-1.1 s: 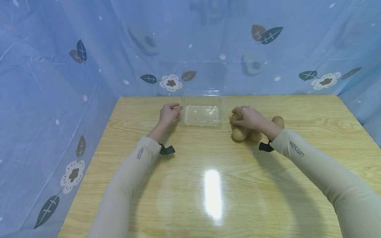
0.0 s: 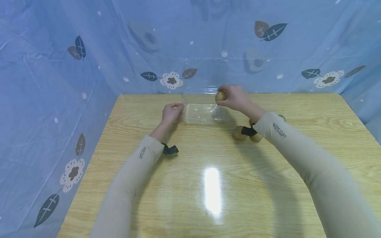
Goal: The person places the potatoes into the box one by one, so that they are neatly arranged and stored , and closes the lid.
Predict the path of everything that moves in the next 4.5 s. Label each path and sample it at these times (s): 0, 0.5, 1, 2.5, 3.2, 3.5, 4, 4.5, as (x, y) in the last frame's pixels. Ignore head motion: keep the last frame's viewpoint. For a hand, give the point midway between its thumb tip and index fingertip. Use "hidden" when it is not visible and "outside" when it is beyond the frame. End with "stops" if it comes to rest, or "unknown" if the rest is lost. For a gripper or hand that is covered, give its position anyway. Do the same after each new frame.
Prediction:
brown potato: (221, 97) (199, 103) (191, 104) stops
brown potato: (252, 122) (252, 122) (252, 122) (252, 122) (252, 122) (257, 119) (257, 118) (259, 113)
right hand: (219, 97) (196, 102) (188, 103) (214, 104) (252, 115) (258, 115) (257, 117) (257, 113)

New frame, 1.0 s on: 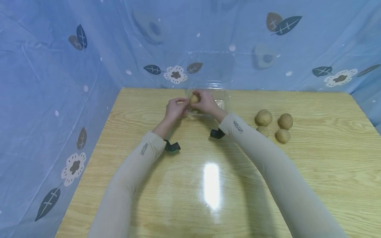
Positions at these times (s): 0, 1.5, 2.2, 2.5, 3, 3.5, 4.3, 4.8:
brown potato: (264, 118) (264, 118) (264, 118) (266, 117) (265, 116) (267, 112) (220, 94) (209, 99)
right hand: (192, 99) (220, 100) (260, 114) (266, 114) (264, 116) (264, 112) (217, 93) (207, 98)

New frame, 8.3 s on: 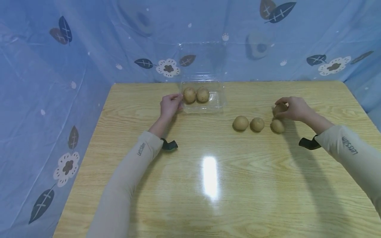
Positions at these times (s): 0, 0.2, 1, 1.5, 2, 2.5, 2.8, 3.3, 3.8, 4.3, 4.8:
brown potato: (280, 110) (282, 103) (231, 89) (215, 91) (214, 93) stops
right hand: (278, 109) (278, 103) (227, 89) (214, 93) (214, 94) (213, 93) (209, 90) (231, 95) (245, 108) (241, 123) (239, 125)

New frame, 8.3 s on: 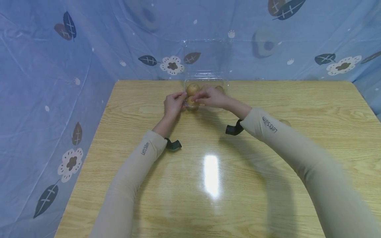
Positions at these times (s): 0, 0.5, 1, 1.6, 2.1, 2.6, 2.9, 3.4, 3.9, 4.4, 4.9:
brown potato: (262, 125) (262, 125) (262, 125) (263, 125) (263, 124) (246, 110) (230, 100) (210, 96) (206, 100) stops
right hand: (196, 99) (218, 108) (258, 118) (264, 125) (262, 124) (245, 109) (229, 99) (209, 94) (204, 100) stops

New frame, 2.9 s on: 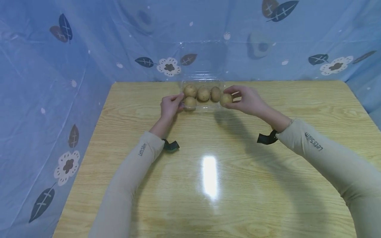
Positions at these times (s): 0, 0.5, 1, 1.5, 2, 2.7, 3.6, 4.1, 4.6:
brown potato: (226, 100) (207, 96) (203, 101) stops
right hand: (226, 100) (206, 95) (201, 100) (200, 100) (203, 101) (219, 103) (267, 114) (276, 122) (280, 126)

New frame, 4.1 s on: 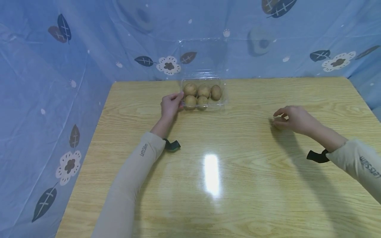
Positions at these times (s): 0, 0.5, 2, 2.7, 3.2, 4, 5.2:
brown potato: (280, 124) (281, 123) (214, 97) (214, 100) stops
left hand: (184, 93) (184, 93) (184, 93) (183, 93) (183, 93) (178, 54) (183, 96)
right hand: (277, 120) (281, 124) (212, 96) (213, 97) (213, 97) (227, 54) (230, 96)

